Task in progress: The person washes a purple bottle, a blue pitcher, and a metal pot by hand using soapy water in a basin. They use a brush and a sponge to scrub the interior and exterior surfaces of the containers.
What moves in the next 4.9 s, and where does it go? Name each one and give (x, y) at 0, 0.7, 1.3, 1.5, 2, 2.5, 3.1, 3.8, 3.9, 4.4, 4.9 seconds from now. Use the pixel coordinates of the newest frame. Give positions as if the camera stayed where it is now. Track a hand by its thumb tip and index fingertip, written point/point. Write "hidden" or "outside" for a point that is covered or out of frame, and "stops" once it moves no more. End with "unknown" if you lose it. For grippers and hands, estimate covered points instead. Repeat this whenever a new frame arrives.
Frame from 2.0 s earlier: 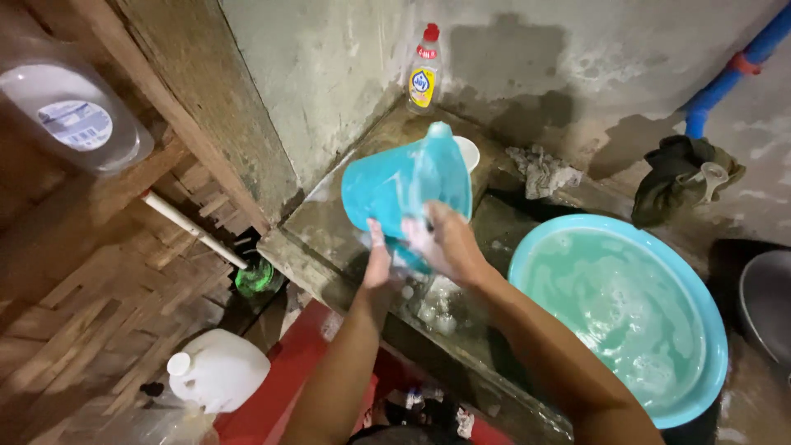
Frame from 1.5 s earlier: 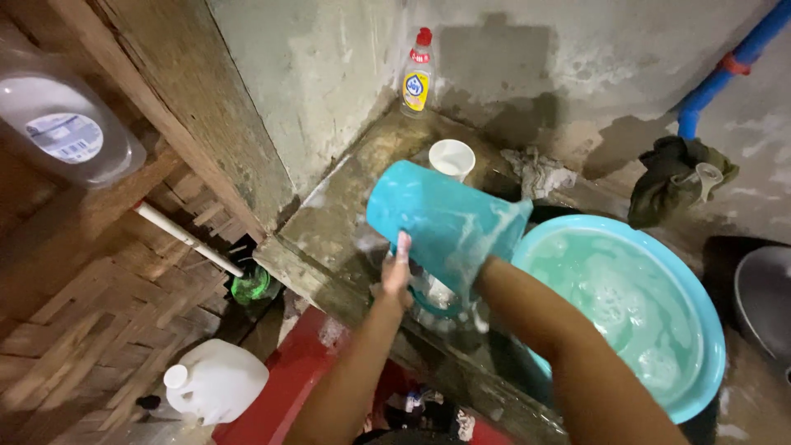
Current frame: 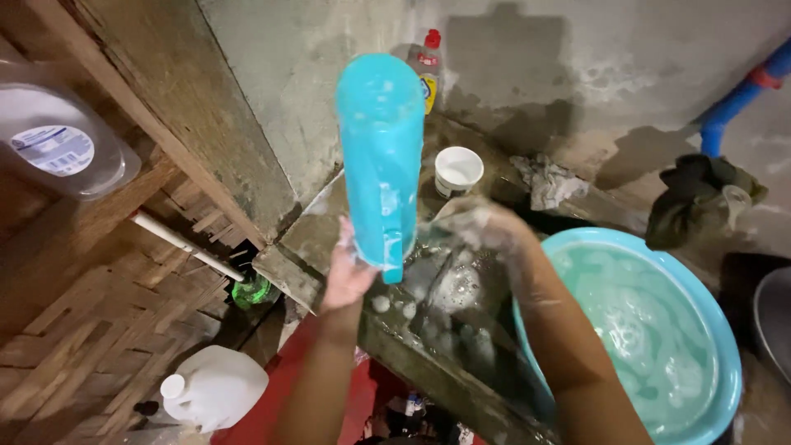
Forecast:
blue plastic pitcher: (381, 161) (388, 201) (466, 252) (502, 262) (525, 263) (501, 271) (508, 286) (507, 280) (503, 281) (518, 271) (520, 283)
yellow-green sponge: hidden hidden (482, 208) (483, 217) (486, 221) (500, 249) (493, 251) (509, 259) (514, 249) (467, 256) (469, 227)
left hand: (345, 223)/(374, 214) (325, 222)/(332, 212) (429, 252)/(432, 245) (453, 265)/(460, 249) (472, 273)/(482, 257) (450, 264)/(458, 257) (454, 235)/(469, 236) (462, 231)/(471, 231) (458, 233)/(468, 233) (470, 282)/(468, 257) (473, 285)/(480, 263)
right hand: (462, 217)/(441, 219) (444, 176)/(449, 174) (484, 229)/(481, 220) (479, 225)/(475, 222) (479, 255)/(484, 233) (498, 251)/(507, 247) (485, 267)/(488, 245) (494, 277)/(493, 249) (504, 261)/(503, 244) (482, 277)/(480, 251) (466, 250)/(466, 229)

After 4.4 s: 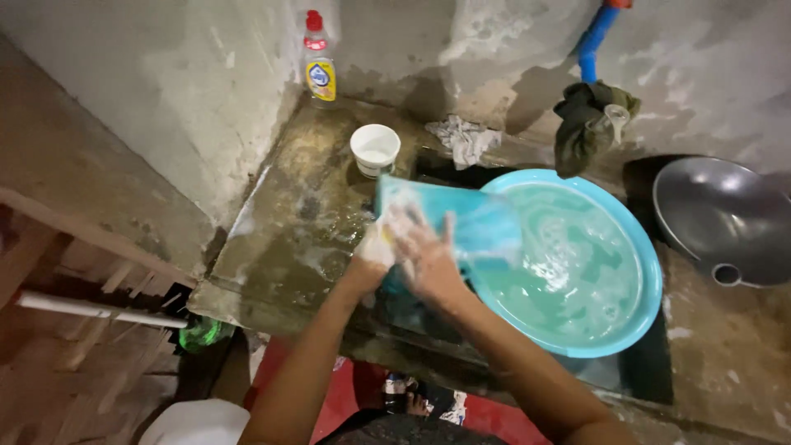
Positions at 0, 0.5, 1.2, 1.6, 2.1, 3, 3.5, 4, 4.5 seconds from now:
blue plastic pitcher: (445, 227) (448, 238) (447, 244) (434, 228) (435, 230) (454, 233) (434, 235) (429, 231) (361, 241)
yellow-green sponge: (395, 227) (388, 200) (414, 181) (478, 208) (461, 226) (413, 281) (428, 243) (427, 225) (397, 134)
left hand: (404, 252)/(397, 229) (406, 254)/(409, 231) (410, 269)/(406, 238) (389, 252)/(385, 228) (374, 237)/(382, 225) (422, 284)/(406, 220) (392, 244)/(390, 211) (372, 243)/(373, 218) (289, 227)/(287, 219)
right hand: (415, 243)/(406, 219) (391, 222)/(386, 203) (401, 187)/(400, 183) (468, 216)/(472, 199) (455, 233)/(466, 207) (418, 289)/(418, 270) (426, 239)/(433, 235) (419, 222)/(422, 219) (397, 143)/(393, 129)

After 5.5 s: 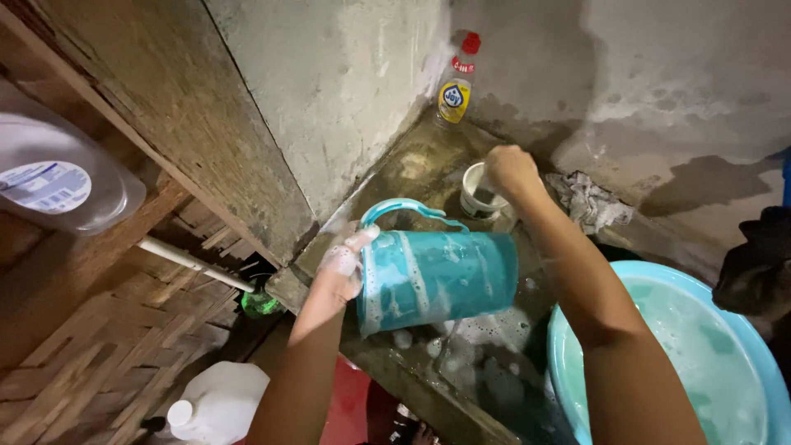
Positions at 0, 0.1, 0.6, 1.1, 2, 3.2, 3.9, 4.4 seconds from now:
blue plastic pitcher: (438, 277) (437, 275) (442, 277) (513, 290) (558, 333) (544, 310) (562, 329) (548, 309)
yellow-green sponge: (487, 188) (484, 185) (493, 179) (522, 252) (592, 310) (598, 280) (614, 288) (616, 291)
left hand: (374, 230)/(377, 229) (374, 232)/(374, 226) (381, 234)/(379, 222) (449, 242)/(447, 228) (519, 258)/(519, 258) (495, 268)/(479, 232) (527, 278)/(522, 236) (510, 329)/(494, 285)
right hand: (489, 179)/(494, 174) (485, 182)/(489, 177) (502, 172)/(505, 171) (515, 270)/(515, 261) (584, 330)/(594, 305) (590, 293)/(586, 274) (591, 308)/(601, 293) (601, 304)/(623, 284)

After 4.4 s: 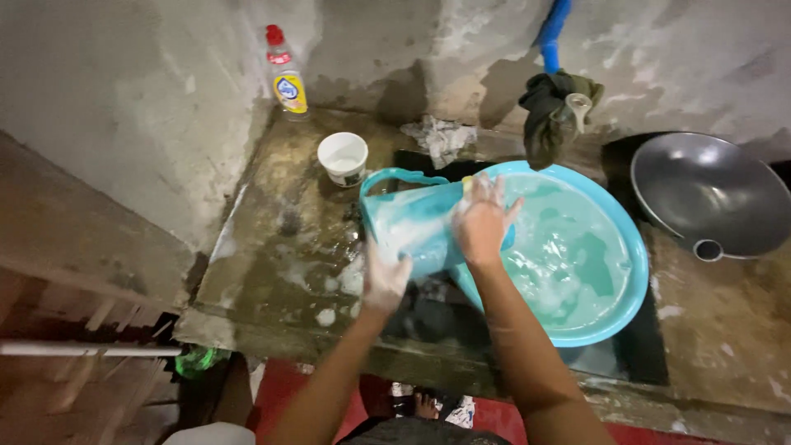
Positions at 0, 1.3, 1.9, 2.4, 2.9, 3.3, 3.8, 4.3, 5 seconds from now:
blue plastic pitcher: (430, 227) (439, 237) (451, 226) (464, 216) (465, 216) (441, 229) (449, 201) (430, 222) (440, 235)
yellow-green sponge: (471, 188) (464, 199) (413, 233) (412, 231) (411, 228) (475, 201) (471, 178) (466, 155) (444, 238)
left hand: (409, 258)/(381, 229) (402, 264)/(400, 246) (399, 250)/(403, 245) (401, 233)/(412, 235) (420, 240)/(420, 219) (413, 245)/(409, 231) (363, 225)/(384, 215) (372, 226)/(396, 225) (408, 251)/(420, 242)
right hand: (465, 203)/(473, 180) (458, 225)/(458, 194) (420, 260)/(412, 240) (450, 235)/(447, 232) (420, 256)/(402, 224) (477, 220)/(471, 198) (405, 250)/(391, 233) (456, 208)/(447, 179) (448, 249)/(439, 245)

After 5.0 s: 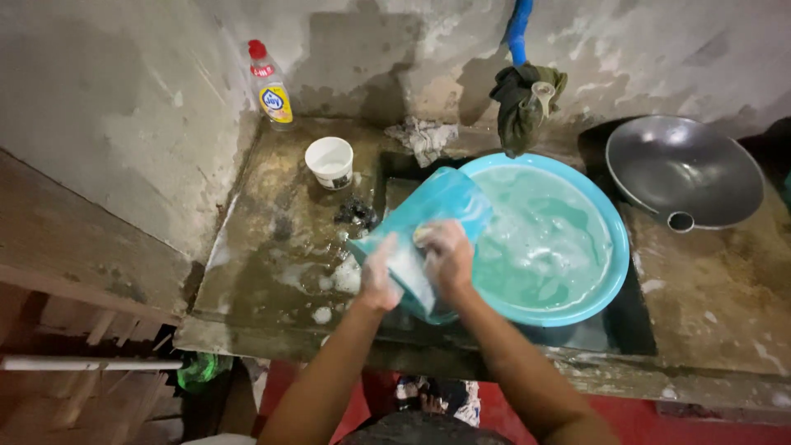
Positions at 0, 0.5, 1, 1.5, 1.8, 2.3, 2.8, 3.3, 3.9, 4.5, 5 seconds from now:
blue plastic pitcher: (423, 232) (397, 227) (411, 227) (413, 211) (426, 194) (437, 213) (435, 220) (437, 249) (447, 196) (462, 214) (455, 245)
yellow-green sponge: (426, 235) (449, 189) (463, 177) (444, 185) (386, 236) (445, 221) hidden hidden (467, 199) (474, 141) (471, 167)
left hand: (393, 251)/(405, 241) (384, 278)/(386, 261) (361, 241)/(372, 234) (363, 235)/(380, 223) (372, 234)/(393, 225) (385, 255)/(399, 238) (372, 250)/(383, 248) (436, 272)/(416, 213) (408, 228)/(404, 214) (409, 238)/(412, 213) (437, 281)/(412, 240)
right hand: (431, 245)/(423, 242) (442, 211)/(436, 187) (467, 187)/(451, 172) (445, 188)/(429, 180) (410, 256)/(401, 239) (442, 235)/(434, 224) (487, 185)/(476, 175) (461, 202)/(447, 184) (465, 212)/(474, 191) (483, 142)/(474, 144) (484, 171)/(479, 159)

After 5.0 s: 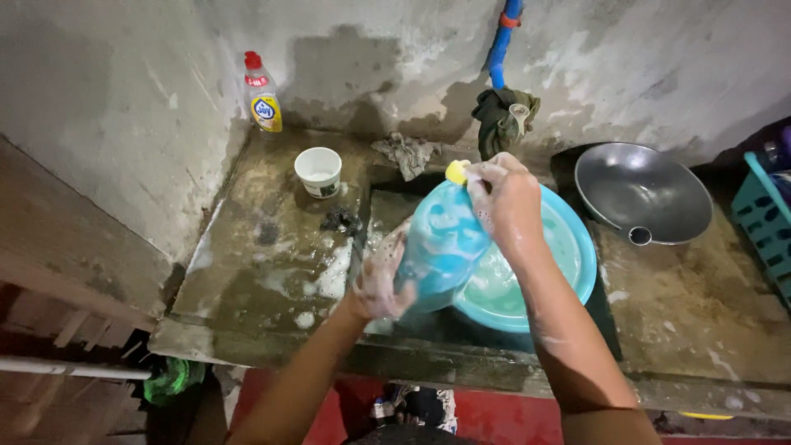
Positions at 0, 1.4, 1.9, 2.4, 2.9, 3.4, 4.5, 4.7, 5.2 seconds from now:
blue plastic pitcher: (442, 245) (301, 190) (234, 187) (238, 182) (349, 185) (451, 222) (433, 255) (444, 233) (433, 221)
yellow-green sponge: (459, 172) (367, 143) (375, 127) (384, 110) (394, 91) (461, 153) (407, 209) (480, 179) (470, 189)
left hand: (424, 279)/(401, 239) (308, 242)/(241, 204) (251, 241)/(167, 216) (252, 236)/(169, 210) (347, 242)/(297, 192) (452, 256)/(423, 203) (439, 271)/(418, 221) (433, 268)/(410, 214) (432, 256)/(405, 210)
right hand: (471, 176)/(466, 164) (376, 146)/(376, 141) (298, 172)/(305, 175) (306, 171)/(314, 171) (389, 101)/(394, 91) (452, 183)/(463, 164) (420, 211)/(414, 197) (483, 175)/(480, 159) (473, 189)/(476, 165)

